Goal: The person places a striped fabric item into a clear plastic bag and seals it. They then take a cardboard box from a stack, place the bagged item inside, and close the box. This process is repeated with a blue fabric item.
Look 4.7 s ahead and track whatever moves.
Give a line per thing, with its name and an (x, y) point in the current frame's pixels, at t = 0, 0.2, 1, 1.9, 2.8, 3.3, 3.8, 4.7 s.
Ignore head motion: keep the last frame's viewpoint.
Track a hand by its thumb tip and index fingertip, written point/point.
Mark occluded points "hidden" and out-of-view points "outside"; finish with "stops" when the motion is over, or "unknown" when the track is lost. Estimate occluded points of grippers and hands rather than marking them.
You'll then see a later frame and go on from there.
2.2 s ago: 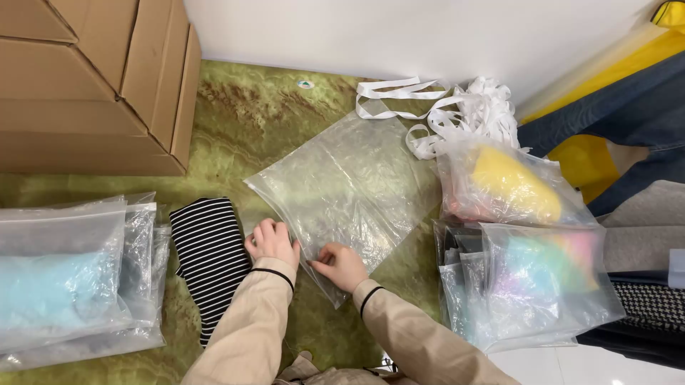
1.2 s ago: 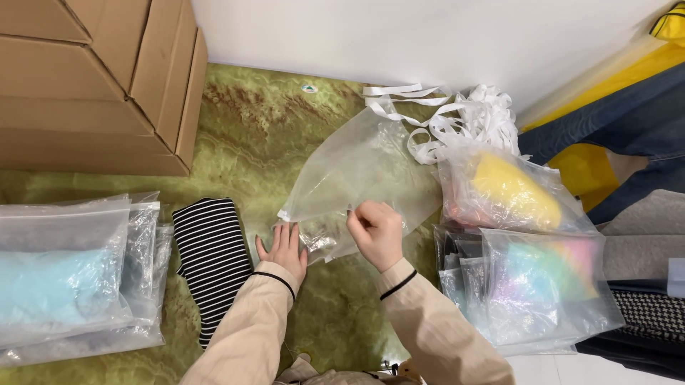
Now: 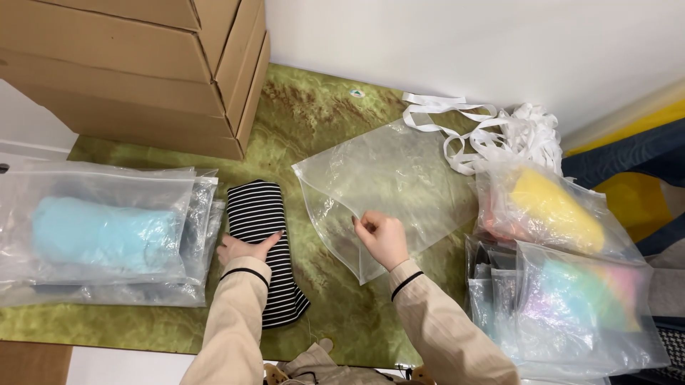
clear plastic zip bag: (383, 192) (384, 194) (387, 193) (379, 200) (389, 178) (400, 157) (380, 183) (378, 189)
black and white striped fabric: (264, 251) (269, 252) (295, 276) (357, 211) (412, 182) (438, 159) (433, 150) (429, 158)
left hand: (283, 235)/(226, 236) (285, 240)/(238, 237) (315, 283)/(291, 250) (358, 243)/(328, 228) (421, 194)/(408, 204) (444, 165)/(434, 180) (292, 220)/(295, 227) (302, 185)/(300, 186)
right hand: (356, 223)/(365, 233) (356, 224)/(365, 234) (360, 227)/(365, 235) (347, 255)/(356, 263) (353, 249)/(366, 259) (364, 223)/(390, 240) (349, 248)/(353, 254) (294, 166)/(297, 168)

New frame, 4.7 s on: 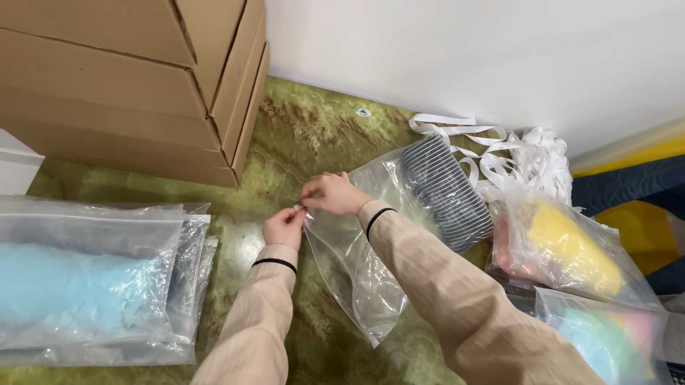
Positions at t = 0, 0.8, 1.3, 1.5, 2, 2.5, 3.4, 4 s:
clear plastic zip bag: (391, 225) (392, 227) (385, 226) (384, 221) (372, 217) (373, 225) (335, 268) (333, 258)
black and white striped fabric: (446, 192) (444, 189) (441, 189) (438, 186) (429, 188) (437, 192) (407, 225) (405, 225)
left hand: (305, 214)/(302, 214) (307, 213)/(306, 216) (316, 224)/(314, 226) (332, 256)/(331, 261) (343, 322)/(337, 332) (325, 271)/(329, 280) (283, 306)/(257, 295) (310, 276)/(294, 247)
right hand: (301, 203)/(304, 203) (301, 209)/(304, 209) (293, 189)/(294, 189) (293, 163)/(298, 163) (283, 147)/(294, 154) (322, 178)/(328, 160) (369, 232)/(389, 203) (344, 237)/(358, 210)

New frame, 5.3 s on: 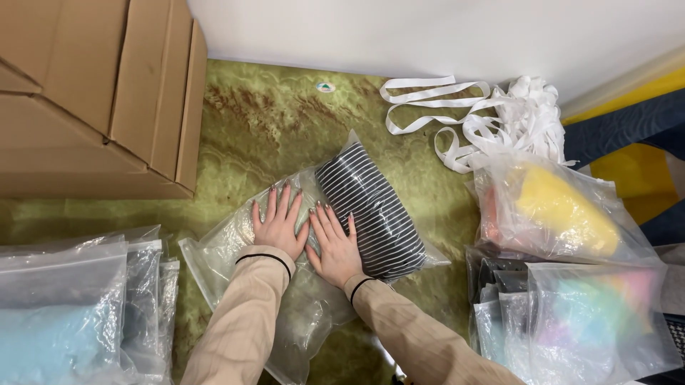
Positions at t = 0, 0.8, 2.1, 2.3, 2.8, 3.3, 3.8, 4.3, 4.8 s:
clear plastic zip bag: (307, 251) (304, 264) (305, 267) (306, 266) (309, 272) (344, 248) (401, 218) (395, 223) (386, 214)
black and white striped fabric: (370, 212) (370, 211) (375, 216) (375, 216) (375, 216) (375, 216) (381, 215) (383, 221) (374, 212)
left hand: (308, 223)/(301, 194) (307, 315)/(289, 285) (254, 269)/(224, 243) (255, 298)/(213, 279) (243, 314)/(249, 312) (312, 273)/(317, 279) (375, 223)/(369, 195) (388, 185)/(390, 156) (379, 189)/(387, 159)
right hand: (304, 246)/(310, 214) (302, 251)/(308, 220) (293, 305)/(300, 271) (293, 304)/(301, 270) outside/(307, 320) (365, 331)/(353, 318) (466, 257)/(451, 262) (421, 242)/(455, 224) (386, 233)/(417, 208)

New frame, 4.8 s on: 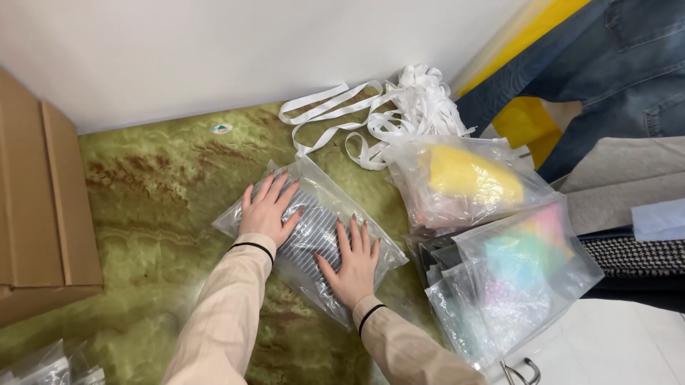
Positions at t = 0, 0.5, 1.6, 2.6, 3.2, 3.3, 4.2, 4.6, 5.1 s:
clear plastic zip bag: (311, 237) (308, 236) (308, 237) (318, 246) (294, 339) (287, 354) (252, 370) stops
black and white striped fabric: (306, 235) (304, 239) (305, 234) (313, 250) (291, 347) (284, 362) (254, 381) stops
left hand: (299, 214)/(297, 183) (301, 210)/(298, 183) (300, 212)/(297, 186) (271, 223)/(242, 226) outside outside outside outside outside
right hand: (315, 257)/(337, 222) (316, 253)/(333, 221) (317, 252)/(334, 222) (373, 273)/(381, 264) (357, 341)/(355, 323) (349, 358)/(348, 333) (307, 339)/(319, 318) (118, 355)/(156, 272) outside

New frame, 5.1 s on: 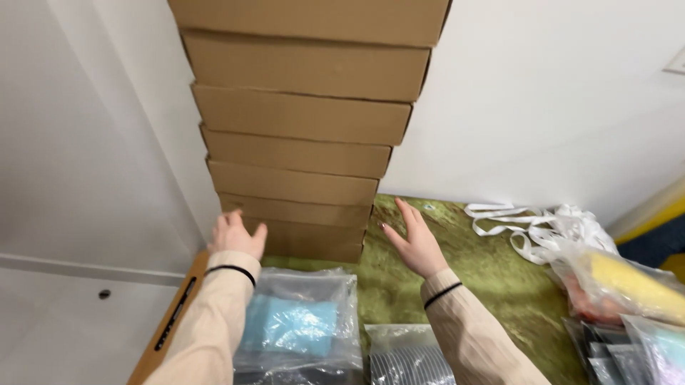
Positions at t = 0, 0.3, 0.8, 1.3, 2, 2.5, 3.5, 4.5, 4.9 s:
brown cardboard box: hidden hidden hidden outside outside outside outside outside (669, 259)
left hand: (263, 226)/(240, 215) (260, 240)/(238, 226) (164, 99)/(120, 75) outside outside outside outside (416, 255)/(386, 89) (502, 294)/(486, 228)
right hand: (383, 227)/(396, 199) (363, 238)/(375, 203) (376, 107)/(412, 57) outside outside outside outside outside outside

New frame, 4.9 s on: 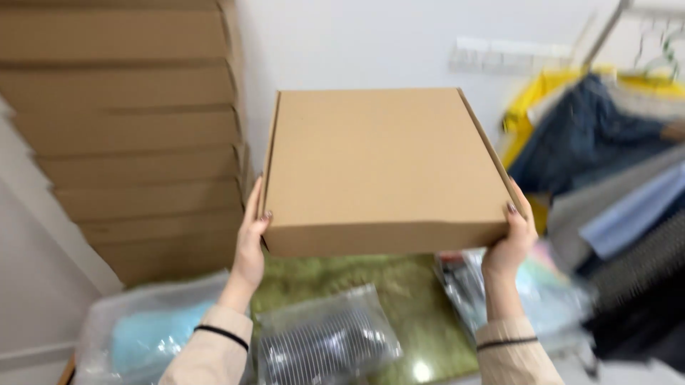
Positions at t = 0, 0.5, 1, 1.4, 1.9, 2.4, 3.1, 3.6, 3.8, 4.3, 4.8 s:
clear plastic zip bag: (323, 340) (323, 340) (323, 340) (323, 340) (323, 340) (323, 340) (323, 340) (323, 340) (323, 340) (328, 356) (334, 357)
black and white striped fabric: (321, 351) (321, 351) (321, 351) (321, 351) (321, 351) (321, 351) (321, 351) (321, 351) (321, 351) (327, 360) (332, 360)
brown cardboard box: (380, 171) (360, 239) (334, 246) (322, 249) (324, 253) (329, 258) (323, 213) (320, 224) stops
left hand: (267, 216)/(259, 175) (287, 239)/(285, 221) (279, 239)/(275, 228) (278, 251)/(268, 255) (278, 254)/(269, 268) (287, 243)/(274, 273) (275, 120)/(249, 117) (284, 197)/(275, 191) (275, 260)/(268, 255) (284, 329)/(256, 329) (292, 333)/(268, 331)
right hand: (512, 208)/(515, 185) (432, 230)/(434, 218) (395, 230)/(397, 223) (383, 236)/(384, 242) (381, 239)/(388, 248) (388, 242)/(396, 253) (390, 132)/(399, 122) (367, 152)/(378, 138) (372, 184)/(377, 169) (373, 301)/(377, 301) (375, 316)/(376, 321)

